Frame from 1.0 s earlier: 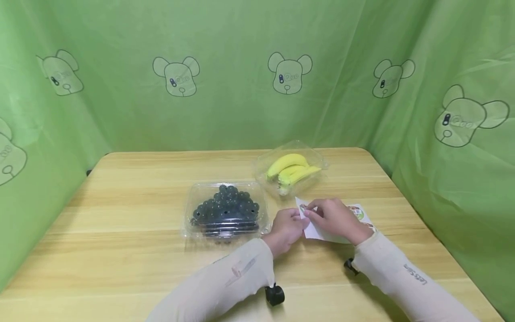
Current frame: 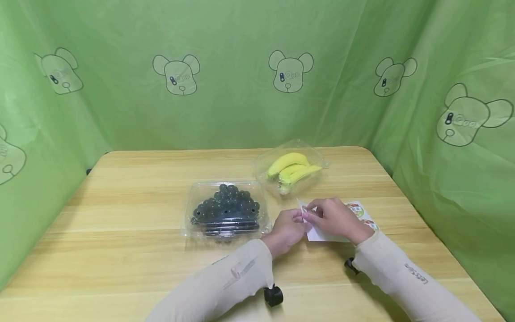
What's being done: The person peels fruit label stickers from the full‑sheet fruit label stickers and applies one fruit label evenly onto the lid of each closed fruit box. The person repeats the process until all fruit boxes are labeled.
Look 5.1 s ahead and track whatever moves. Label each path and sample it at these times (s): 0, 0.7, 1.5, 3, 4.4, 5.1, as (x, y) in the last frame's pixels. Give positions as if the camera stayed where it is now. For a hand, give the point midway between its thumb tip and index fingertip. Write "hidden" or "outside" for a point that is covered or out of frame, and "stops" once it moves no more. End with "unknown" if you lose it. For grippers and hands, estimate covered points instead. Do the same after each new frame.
round colorful fruit label sticker: (307, 209) (307, 210) (310, 213) (313, 212) (317, 208) (318, 208)
right hand: (317, 212) (317, 213) (322, 213) (323, 211) (327, 205) (330, 202)

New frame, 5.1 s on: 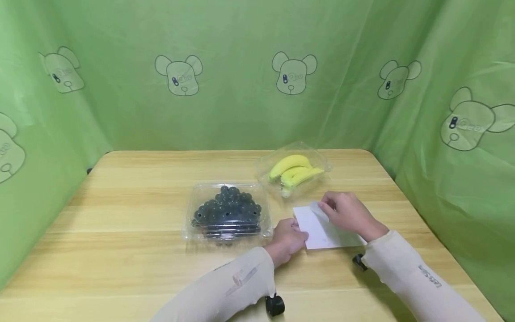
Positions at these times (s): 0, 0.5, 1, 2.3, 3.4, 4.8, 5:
left hand: (318, 231) (317, 231) (317, 233) (322, 224) (327, 204) (330, 211) (331, 212)

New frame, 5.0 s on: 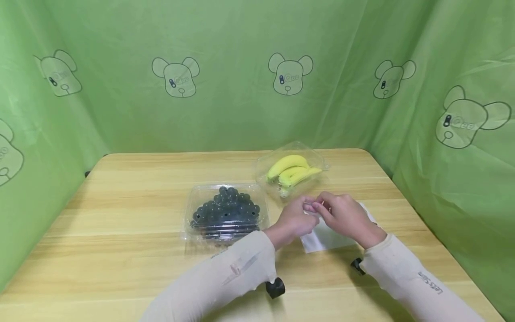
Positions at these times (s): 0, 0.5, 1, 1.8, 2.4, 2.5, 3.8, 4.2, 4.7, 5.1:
round colorful fruit label sticker: (313, 207) (314, 208) (316, 206) (317, 202) (315, 200) (314, 201) (309, 198) (308, 196) (303, 193) (296, 193)
left hand: (328, 211) (327, 213) (330, 207) (324, 200) (319, 197) (320, 197) (313, 197) (311, 194) (304, 191) (297, 188)
right hand: (327, 205) (327, 207) (331, 203) (335, 197) (338, 195) (337, 195) (332, 195) (331, 193) (327, 193) (321, 192)

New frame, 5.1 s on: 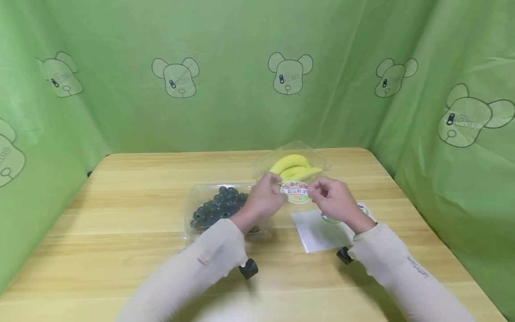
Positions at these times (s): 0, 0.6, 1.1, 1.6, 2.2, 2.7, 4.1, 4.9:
round colorful fruit label sticker: (296, 192) (284, 191) (277, 192) (270, 192) (263, 192) (259, 193) (246, 196) (240, 197)
left hand: (296, 188) (286, 191) (278, 192) (271, 193) (265, 194) (260, 196) (247, 198) (242, 199)
right hand: (321, 192) (310, 191) (303, 192) (295, 192) (290, 192) (284, 192) (271, 197) (267, 198)

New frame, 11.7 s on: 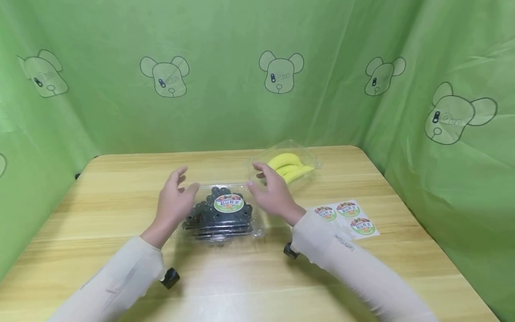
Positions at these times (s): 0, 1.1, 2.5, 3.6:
left hand: (206, 174) (181, 201) (189, 211) (191, 210)
right hand: (263, 172) (278, 192) (270, 205) unknown

